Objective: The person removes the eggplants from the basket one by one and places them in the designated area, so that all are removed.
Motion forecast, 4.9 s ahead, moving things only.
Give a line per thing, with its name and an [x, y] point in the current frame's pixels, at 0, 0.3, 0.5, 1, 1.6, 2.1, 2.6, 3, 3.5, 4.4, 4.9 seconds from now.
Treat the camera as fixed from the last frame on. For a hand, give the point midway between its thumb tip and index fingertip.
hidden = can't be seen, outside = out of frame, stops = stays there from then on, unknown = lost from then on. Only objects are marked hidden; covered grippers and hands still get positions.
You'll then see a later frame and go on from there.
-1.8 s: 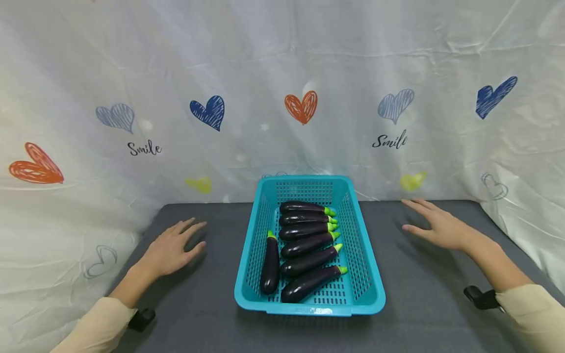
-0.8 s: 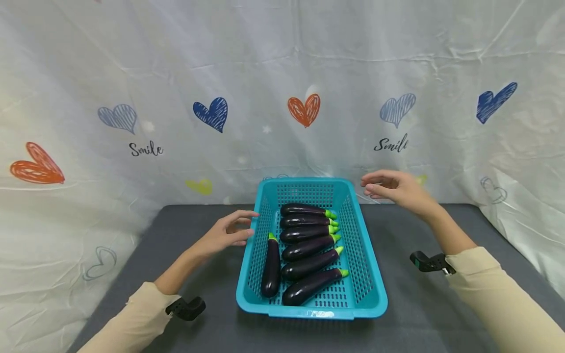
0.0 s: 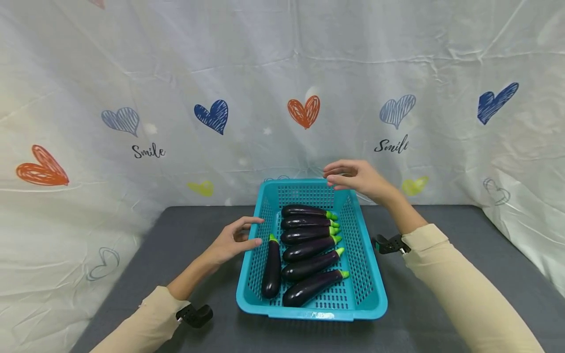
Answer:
right hand: [326, 175] [315, 175] [307, 177] [293, 186] [291, 195] [290, 200] [294, 203] [294, 205] [293, 207] [292, 208] [289, 204]

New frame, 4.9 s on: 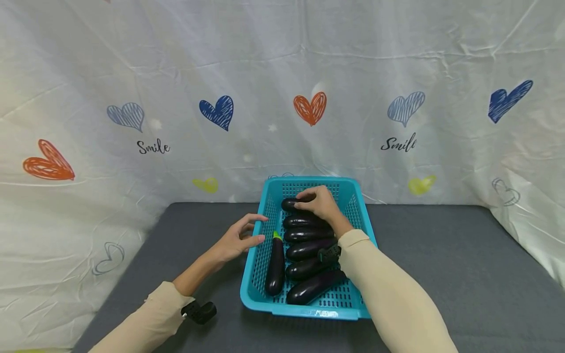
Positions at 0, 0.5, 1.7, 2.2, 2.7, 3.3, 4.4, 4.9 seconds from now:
dark purple eggplant with green stem: [305, 205] [304, 200] [313, 189] [313, 186] [331, 184] [353, 181] [392, 192] [398, 205]
right hand: [293, 202] [293, 191] [302, 174] [307, 166] [327, 162] [353, 155] [391, 174] [398, 187]

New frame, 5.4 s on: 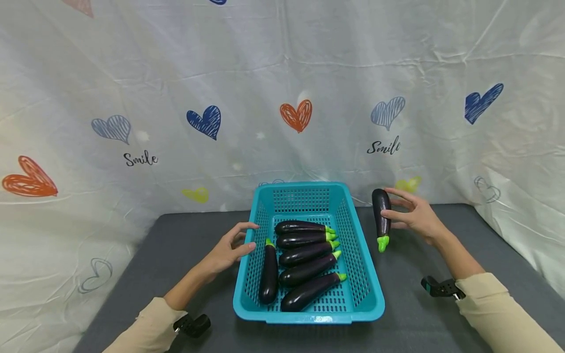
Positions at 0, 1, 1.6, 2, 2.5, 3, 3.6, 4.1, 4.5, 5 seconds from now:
dark purple eggplant with green stem: [381, 216] [374, 227] [374, 227] [372, 227] [364, 224] stops
left hand: [254, 234] [254, 235] [254, 234] [254, 234] [255, 234] [254, 235] [252, 236] [251, 236] [250, 232] [252, 219]
right hand: [382, 200] [373, 211] [373, 213] [376, 212] [382, 205] [389, 206] [380, 203] [362, 187] [342, 174] [316, 166]

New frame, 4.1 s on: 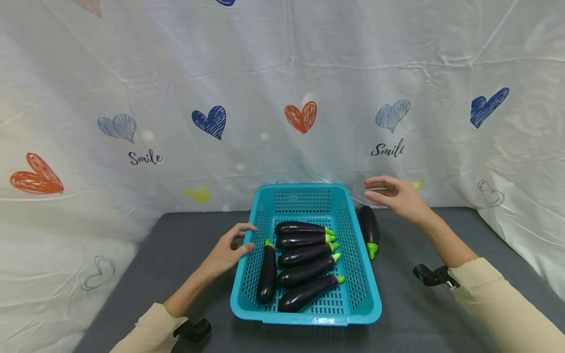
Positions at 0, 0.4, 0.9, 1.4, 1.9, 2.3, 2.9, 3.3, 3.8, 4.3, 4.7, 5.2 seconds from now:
dark purple eggplant with green stem: [302, 227] [302, 227] [302, 227] [302, 227] [302, 227] [302, 227] [302, 227] [301, 226] [300, 225] [300, 218] [300, 214] [301, 208]
left hand: [254, 237] [253, 232] [255, 220] stops
right hand: [365, 189] [346, 176] [319, 167] [292, 177] [275, 195] [279, 207] [282, 216] [281, 222] [280, 227] [281, 216] [281, 207] [284, 197]

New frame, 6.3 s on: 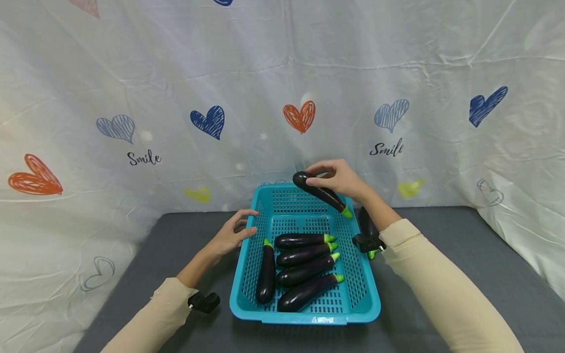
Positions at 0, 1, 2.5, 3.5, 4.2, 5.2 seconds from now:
dark purple eggplant with green stem: [321, 191] [349, 189] [379, 203] [395, 226] [390, 229] [383, 229]
right hand: [306, 178] [340, 168] [377, 187] [394, 211] [390, 216] [384, 215]

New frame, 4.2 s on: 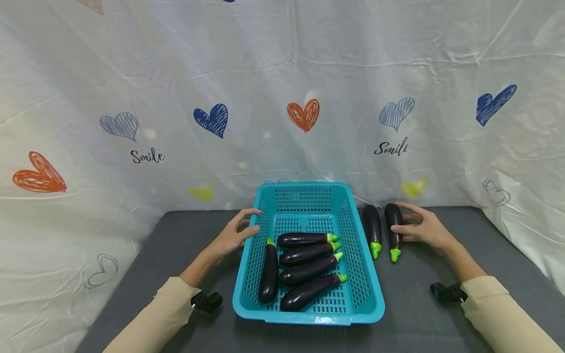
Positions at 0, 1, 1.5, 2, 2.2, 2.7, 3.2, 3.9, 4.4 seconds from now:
right hand: [394, 216] [388, 215] [393, 208] [390, 197] [386, 195] [377, 190] [361, 183] [334, 172] [317, 172]

